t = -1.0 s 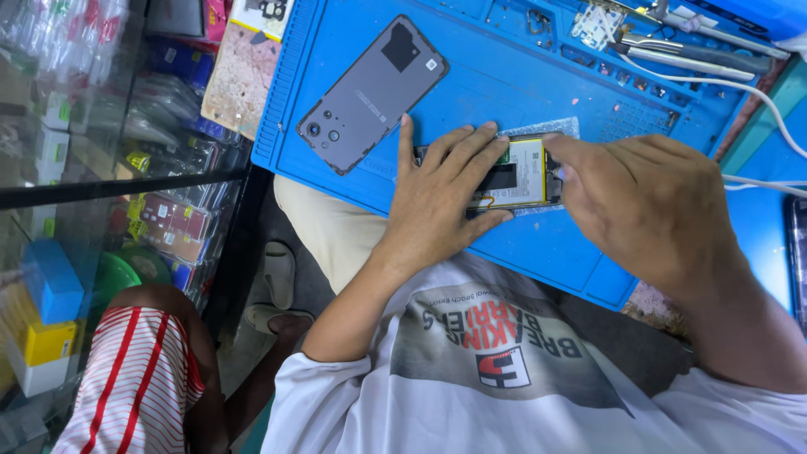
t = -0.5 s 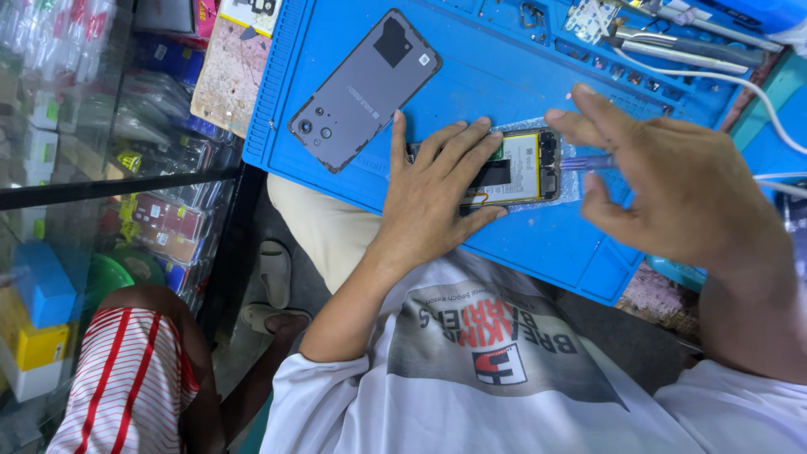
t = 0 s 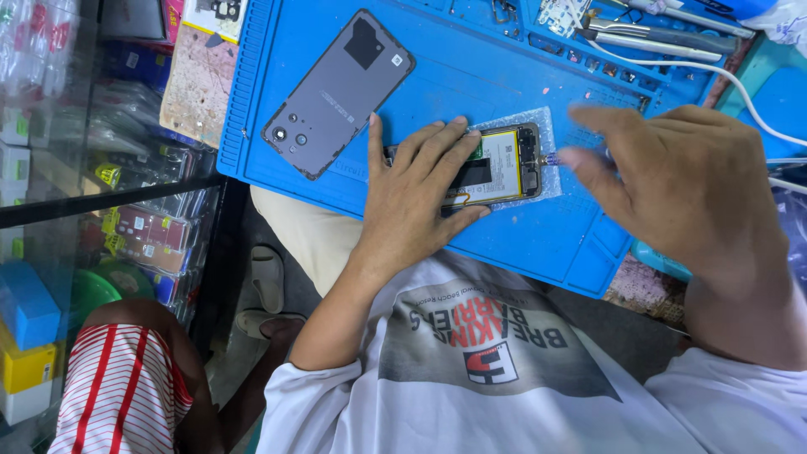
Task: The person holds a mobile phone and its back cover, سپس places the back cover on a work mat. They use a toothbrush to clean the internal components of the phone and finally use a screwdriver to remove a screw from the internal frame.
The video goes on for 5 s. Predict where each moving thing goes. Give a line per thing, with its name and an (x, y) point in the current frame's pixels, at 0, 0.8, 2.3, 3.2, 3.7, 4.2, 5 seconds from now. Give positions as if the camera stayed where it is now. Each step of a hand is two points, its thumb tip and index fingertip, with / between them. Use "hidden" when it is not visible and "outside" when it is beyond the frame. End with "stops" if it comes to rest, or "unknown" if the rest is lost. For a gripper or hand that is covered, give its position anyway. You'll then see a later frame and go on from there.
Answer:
right hand: (574, 169)/(579, 115) (567, 175)/(590, 165) (561, 173)/(560, 141) (572, 177)/(570, 140) (573, 179)/(562, 137) (578, 180)/(574, 148) (582, 181)/(576, 146)

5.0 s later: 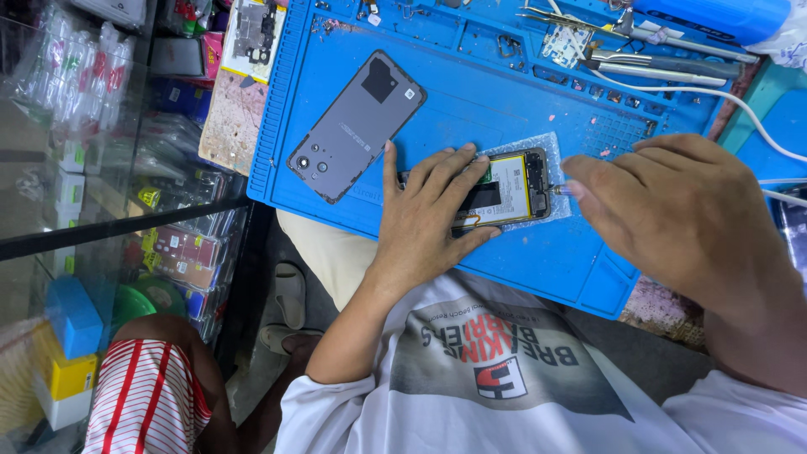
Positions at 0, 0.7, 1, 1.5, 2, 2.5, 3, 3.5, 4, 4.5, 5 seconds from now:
opened smartphone: (477, 192) (484, 183) (451, 132) (421, 111) (486, 188) (478, 182) stops
small blue screwdriver: (566, 189) (634, 153) (637, 140) (645, 142) (630, 134) (582, 183) (582, 188) (549, 196) hidden hidden hidden
left hand: (496, 237)/(481, 161) (490, 225)/(482, 159) (404, 111)/(473, 111) (352, 85)/(442, 91) (493, 236)/(483, 158) (489, 227)/(490, 180) (490, 225)/(490, 180) (491, 225)/(493, 179) (490, 225)/(492, 177) (495, 232)/(498, 184) (503, 236)/(511, 186)
right hand: (582, 203)/(574, 170) (620, 167)/(634, 151) (618, 150)/(638, 136) (626, 153)/(649, 130) (612, 148)/(634, 135) (569, 185)/(606, 174) (564, 194)/(599, 182) (558, 218)/(584, 206) (564, 217)/(568, 195) (569, 232)/(566, 206) (623, 209)/(625, 185)

